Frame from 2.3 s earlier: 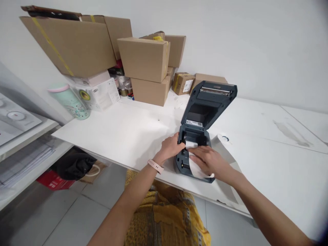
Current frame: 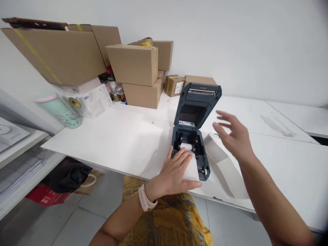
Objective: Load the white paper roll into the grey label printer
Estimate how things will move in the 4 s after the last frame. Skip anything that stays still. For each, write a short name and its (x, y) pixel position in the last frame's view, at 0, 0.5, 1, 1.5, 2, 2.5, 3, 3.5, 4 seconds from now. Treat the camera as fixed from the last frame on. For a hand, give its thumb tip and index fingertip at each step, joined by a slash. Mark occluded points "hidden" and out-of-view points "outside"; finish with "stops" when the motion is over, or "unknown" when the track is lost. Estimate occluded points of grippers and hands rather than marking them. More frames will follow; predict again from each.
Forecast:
grey label printer: (190, 131) (192, 130) (192, 129) (193, 130) (191, 146) stops
left hand: (203, 186)/(197, 155) (190, 178)/(199, 158) (193, 177)/(198, 158) (190, 176)/(197, 159) (189, 181)/(192, 180) (186, 176)/(189, 164) (180, 185)/(178, 174) (198, 175)/(199, 196) (185, 176)/(187, 192)
right hand: (214, 121)/(216, 109) (210, 75)/(203, 78) (206, 75)/(207, 89) (218, 73)/(203, 87) (202, 153)/(189, 148) (188, 155)/(179, 141) (198, 150)/(202, 135) (199, 152)/(199, 140) (194, 151)/(201, 134)

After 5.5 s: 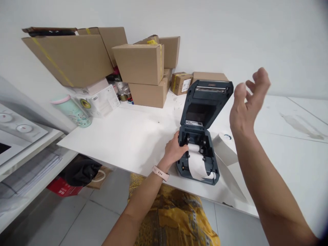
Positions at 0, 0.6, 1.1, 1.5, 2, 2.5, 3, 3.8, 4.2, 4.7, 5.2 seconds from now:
grey label printer: (198, 133) (199, 132) (198, 131) (199, 131) (199, 131) (199, 132) (198, 129) (198, 133) (200, 150) (200, 151) (200, 142)
small white paper roll: (194, 148) (193, 149) (220, 156) (245, 163) stops
large white label roll: (225, 140) (225, 140) (225, 140) (225, 140) (228, 140) (210, 141) (192, 141) (195, 143) stops
left hand: (186, 146)/(182, 131) (181, 145)/(179, 130) (181, 145)/(180, 130) (182, 145)/(180, 130) (182, 144)/(180, 130) (181, 145)/(180, 131) (180, 146)/(179, 130) (182, 143)/(176, 129) (165, 146)/(165, 138) (212, 141)/(212, 123) (214, 147)/(213, 131)
right hand: (240, 88)/(251, 71) (193, 148)/(188, 145) unknown

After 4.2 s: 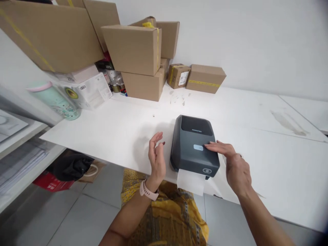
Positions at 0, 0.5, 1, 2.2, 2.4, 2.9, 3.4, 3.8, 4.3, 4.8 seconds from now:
grey label printer: (195, 146) (196, 146) (196, 138) (196, 150) (195, 152) (195, 151) (194, 149) (193, 146) (195, 146) (197, 129)
left hand: (159, 141)/(160, 132) (209, 137)/(210, 118) (210, 143)/(210, 126) unknown
right hand: (237, 154)/(208, 148) (203, 145)/(193, 136) (188, 153)/(178, 138) (202, 161)/(201, 150) (202, 164)/(196, 156) (200, 167)/(194, 156) (207, 173)/(211, 155) (208, 169)/(215, 154) (219, 170)/(219, 151) (237, 87)/(237, 74)

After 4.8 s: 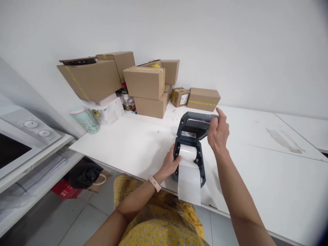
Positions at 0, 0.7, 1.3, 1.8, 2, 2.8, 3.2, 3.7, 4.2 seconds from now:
small white paper roll: (229, 171) (229, 171) (229, 171) (229, 171) (229, 171) (185, 152) stops
large white label roll: (188, 152) (186, 151) (215, 152) (211, 158) stops
left hand: (181, 155)/(175, 143) (176, 154)/(176, 145) (175, 154)/(177, 149) stops
right hand: (214, 118)/(215, 108) (187, 156)/(183, 145) (211, 158)/(207, 139) (209, 163)/(209, 151) (231, 163)/(228, 155) (186, 155)/(183, 150) (184, 157)/(179, 154) (183, 172)/(179, 163) (183, 175)/(178, 166)

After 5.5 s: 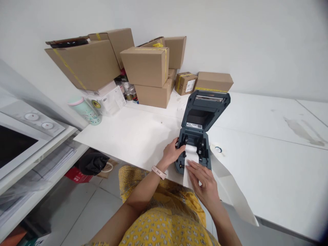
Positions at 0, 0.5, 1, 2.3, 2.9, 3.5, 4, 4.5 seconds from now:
grey label printer: (197, 132) (197, 133) (196, 134) (196, 150) (195, 151) (195, 149) (198, 150) (198, 140)
left hand: (185, 146)/(182, 139) (183, 143)/(178, 134) (198, 84)/(207, 86) (180, 173)/(186, 165) (197, 177)/(195, 196) (195, 177)/(193, 194) (174, 164)/(177, 153) (181, 148)/(180, 138)
right hand: (191, 173)/(185, 167) (192, 178)/(187, 168) (203, 195)/(196, 181) (211, 177)/(202, 166) (207, 174)/(200, 159) (195, 165)/(193, 160) (215, 178)/(222, 164) (222, 128)/(239, 114)

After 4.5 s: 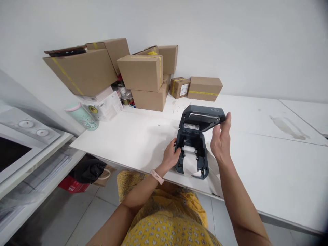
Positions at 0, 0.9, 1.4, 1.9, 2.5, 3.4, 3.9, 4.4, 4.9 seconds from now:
small white paper roll: (189, 149) (187, 146) (193, 143) (234, 159) (227, 154) stops
large white label roll: (214, 149) (214, 149) (214, 149) (214, 149) (214, 149) (214, 149) (216, 149) (192, 140) (188, 143)
right hand: (215, 126)/(229, 113) (192, 143)/(187, 140) (193, 146)/(189, 139) (230, 159)/(235, 155) (239, 159)/(242, 150) unknown

